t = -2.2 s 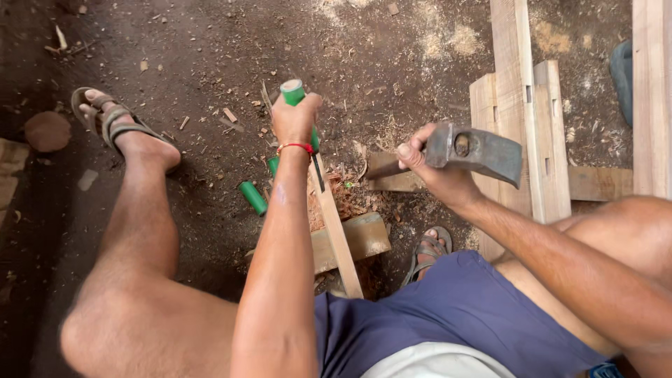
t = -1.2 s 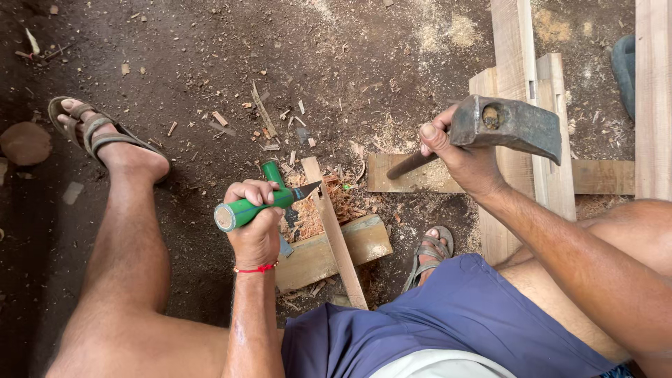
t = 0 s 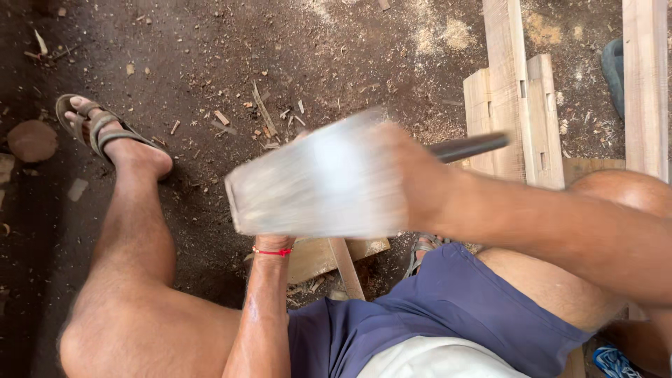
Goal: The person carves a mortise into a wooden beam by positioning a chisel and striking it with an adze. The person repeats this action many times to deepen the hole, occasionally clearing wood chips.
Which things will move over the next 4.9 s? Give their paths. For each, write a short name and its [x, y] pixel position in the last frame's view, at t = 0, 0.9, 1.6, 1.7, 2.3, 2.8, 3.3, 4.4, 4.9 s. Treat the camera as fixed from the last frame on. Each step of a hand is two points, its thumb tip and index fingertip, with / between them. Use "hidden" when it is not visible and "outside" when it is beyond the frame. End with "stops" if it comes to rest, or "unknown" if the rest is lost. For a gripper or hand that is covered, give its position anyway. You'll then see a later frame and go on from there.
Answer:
steel adze with dark wooden handle: [352, 173] [386, 191] [388, 163] [428, 203] [463, 173] [490, 131] [501, 116] [498, 113] [497, 112]
narrow green-handled chisel: hidden hidden hidden hidden [323, 185] [360, 133] [385, 139] stops
left hand: [310, 198]/[292, 180] [314, 176]/[299, 160] [337, 186]/[333, 166] [339, 185]/[333, 169] [354, 182]/[341, 183] [385, 154]/[383, 119] [389, 156]/[403, 120] [389, 157]/[403, 124] [392, 159]/[403, 126]
right hand: [339, 179]/[324, 158] [350, 185]/[338, 170] [360, 187]/[351, 174] [361, 201]/[354, 177] [395, 168]/[405, 167] [423, 131]/[428, 123] [436, 116]/[442, 111] [432, 116]/[438, 109] [430, 116]/[437, 110]

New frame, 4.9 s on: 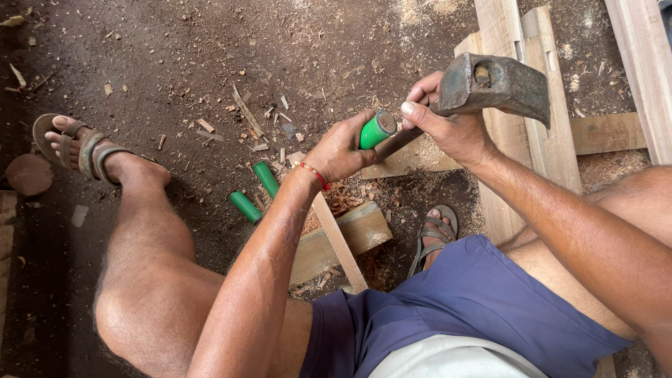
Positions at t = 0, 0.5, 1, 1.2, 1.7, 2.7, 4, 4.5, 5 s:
steel adze with dark wooden handle: [478, 92] [471, 99] [467, 97] [467, 96] [467, 100] [407, 147] [376, 180] [418, 160] [467, 116]
narrow green-handled chisel: [368, 140] [365, 140] [364, 140] [365, 140] [361, 137] [317, 166] hidden [297, 194] [286, 200]
left hand: [375, 160]/[382, 122] [372, 158]/[379, 126] [373, 157]/[380, 124] [372, 158]/[380, 125] [367, 158]/[376, 125] [337, 190]/[348, 151] [323, 191]/[324, 179] [335, 205]/[328, 197] [325, 215]/[320, 204]
right hand: [406, 108]/[413, 100] [400, 114]/[405, 106] [398, 113]/[402, 104] [398, 112]/[402, 103] [394, 115]/[399, 110] [382, 181]/[378, 151] [357, 186]/[358, 182] [379, 162]/[383, 156] [410, 121]/[416, 125]

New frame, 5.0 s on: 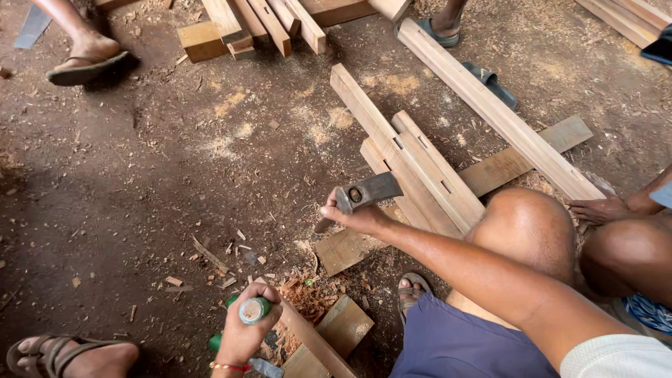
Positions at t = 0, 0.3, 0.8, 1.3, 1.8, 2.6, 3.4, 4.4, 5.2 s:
steel adze with dark wooden handle: [362, 195] [362, 201] [359, 201] [342, 197] [359, 183] [360, 179] [350, 179] [348, 182] [354, 178]
narrow green-handled chisel: [257, 311] [255, 306] [262, 276] [314, 251] stops
green-handled flat chisel: [242, 357] [242, 357] [242, 357] [242, 357] [242, 357] [242, 357] [240, 289] [221, 340] [221, 340]
green-handled chisel with metal ring: [233, 302] [233, 302] [233, 302] [233, 302] [233, 302] [233, 302] [233, 302] [259, 314] [237, 288]
left hand: [282, 309]/[275, 300] [283, 295]/[272, 296] [265, 263]/[248, 259] [285, 274]/[258, 263] [239, 334]/[221, 332] [264, 336]/[234, 351] [243, 293]/[240, 277] [269, 316]/[257, 323] [268, 275]/[246, 270]
right hand: [324, 212]/[331, 213] [322, 218]/[329, 217] [321, 218]/[329, 220] [318, 216]/[322, 216] [325, 205]/[329, 205] [325, 198]/[330, 199] [319, 196]/[322, 196] stops

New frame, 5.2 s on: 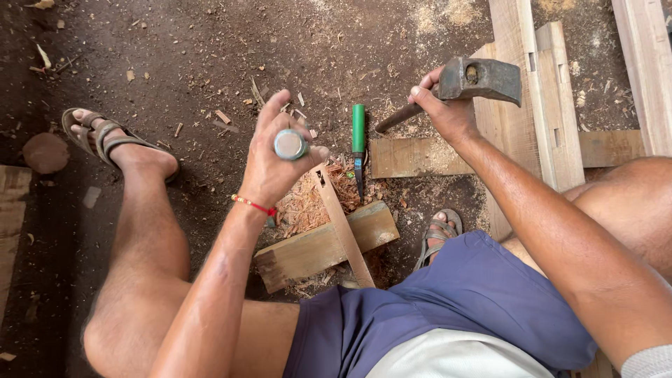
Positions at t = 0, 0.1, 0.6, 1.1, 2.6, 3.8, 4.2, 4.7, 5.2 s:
steel adze with dark wooden handle: [465, 85] [465, 83] [458, 83] [458, 82] [451, 88] [439, 123] [401, 131] [437, 139] [437, 144]
green-handled chisel with metal ring: [289, 149] [292, 146] [339, 159] [337, 165] [331, 161] [334, 169] stops
left hand: [326, 150]/[306, 133] [329, 150]/[309, 137] [362, 172]/[355, 152] [346, 183]/[350, 161] [342, 180]/[345, 159] [342, 187]/[350, 162] [339, 189]/[350, 160] [339, 186]/[347, 159] [339, 186]/[345, 165]
right hand: [415, 90]/[420, 89] [415, 90]/[420, 88] [411, 89]/[417, 86] [411, 88]/[417, 86] [405, 95]/[410, 92] [389, 164]/[384, 151] [364, 157]/[364, 145] [369, 149]/[366, 143] [360, 161]/[364, 148]

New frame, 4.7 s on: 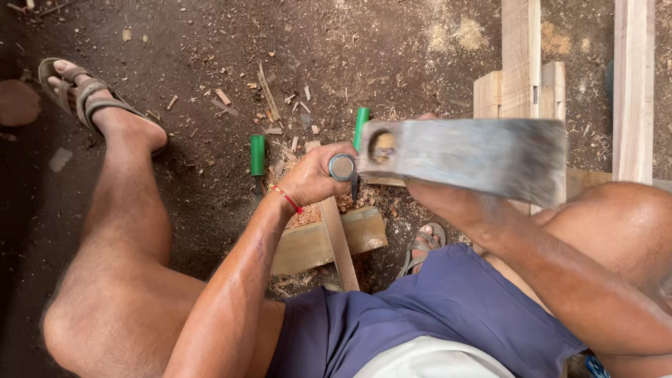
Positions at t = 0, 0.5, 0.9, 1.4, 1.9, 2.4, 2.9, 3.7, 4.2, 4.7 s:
steel adze with dark wooden handle: [462, 158] [461, 162] [480, 151] [415, 161] [372, 165] [370, 162] [448, 161] [473, 162] [491, 107] [486, 99]
green-handled chisel with metal ring: [339, 169] [338, 169] [339, 169] [326, 161] [321, 167] [316, 172] [317, 164] [276, 132] [343, 149] [348, 152]
left hand: [347, 189]/[358, 162] [347, 188]/[356, 168] [347, 189]/[359, 163] [339, 179]/[347, 158] [334, 187]/[348, 154] [338, 186]/[348, 158] [329, 184]/[332, 172] [304, 143]/[296, 127] [356, 166]/[362, 144] [357, 172]/[364, 151]
right hand: [391, 157]/[389, 151] [380, 168]/[386, 155] [396, 148]/[395, 144] [375, 172]/[364, 147] [363, 169]/[359, 167] [367, 167]/[362, 165] [390, 165]/[400, 157] [423, 147]/[428, 152] [438, 103]/[452, 104] [426, 98]/[441, 103]

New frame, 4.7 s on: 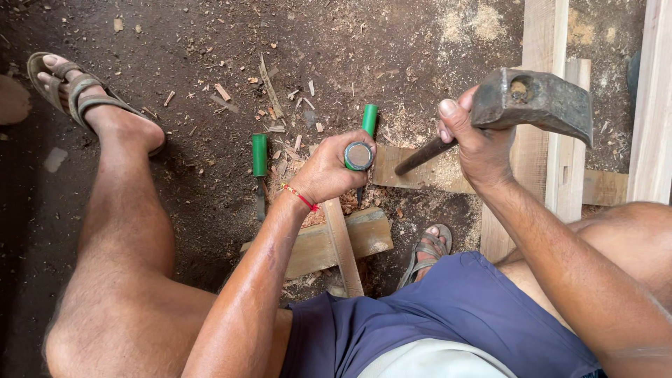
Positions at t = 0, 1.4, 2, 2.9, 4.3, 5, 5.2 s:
steel adze with dark wooden handle: [514, 109] [412, 162] [426, 182] [400, 164] [529, 122] [512, 135] [512, 126]
right hand: [446, 104]/[463, 110] [380, 164]/[376, 150] [377, 168]/[379, 160] [371, 156]/[379, 148] [462, 110]/[478, 110] [434, 126]/[450, 125] [425, 144]/[432, 141]

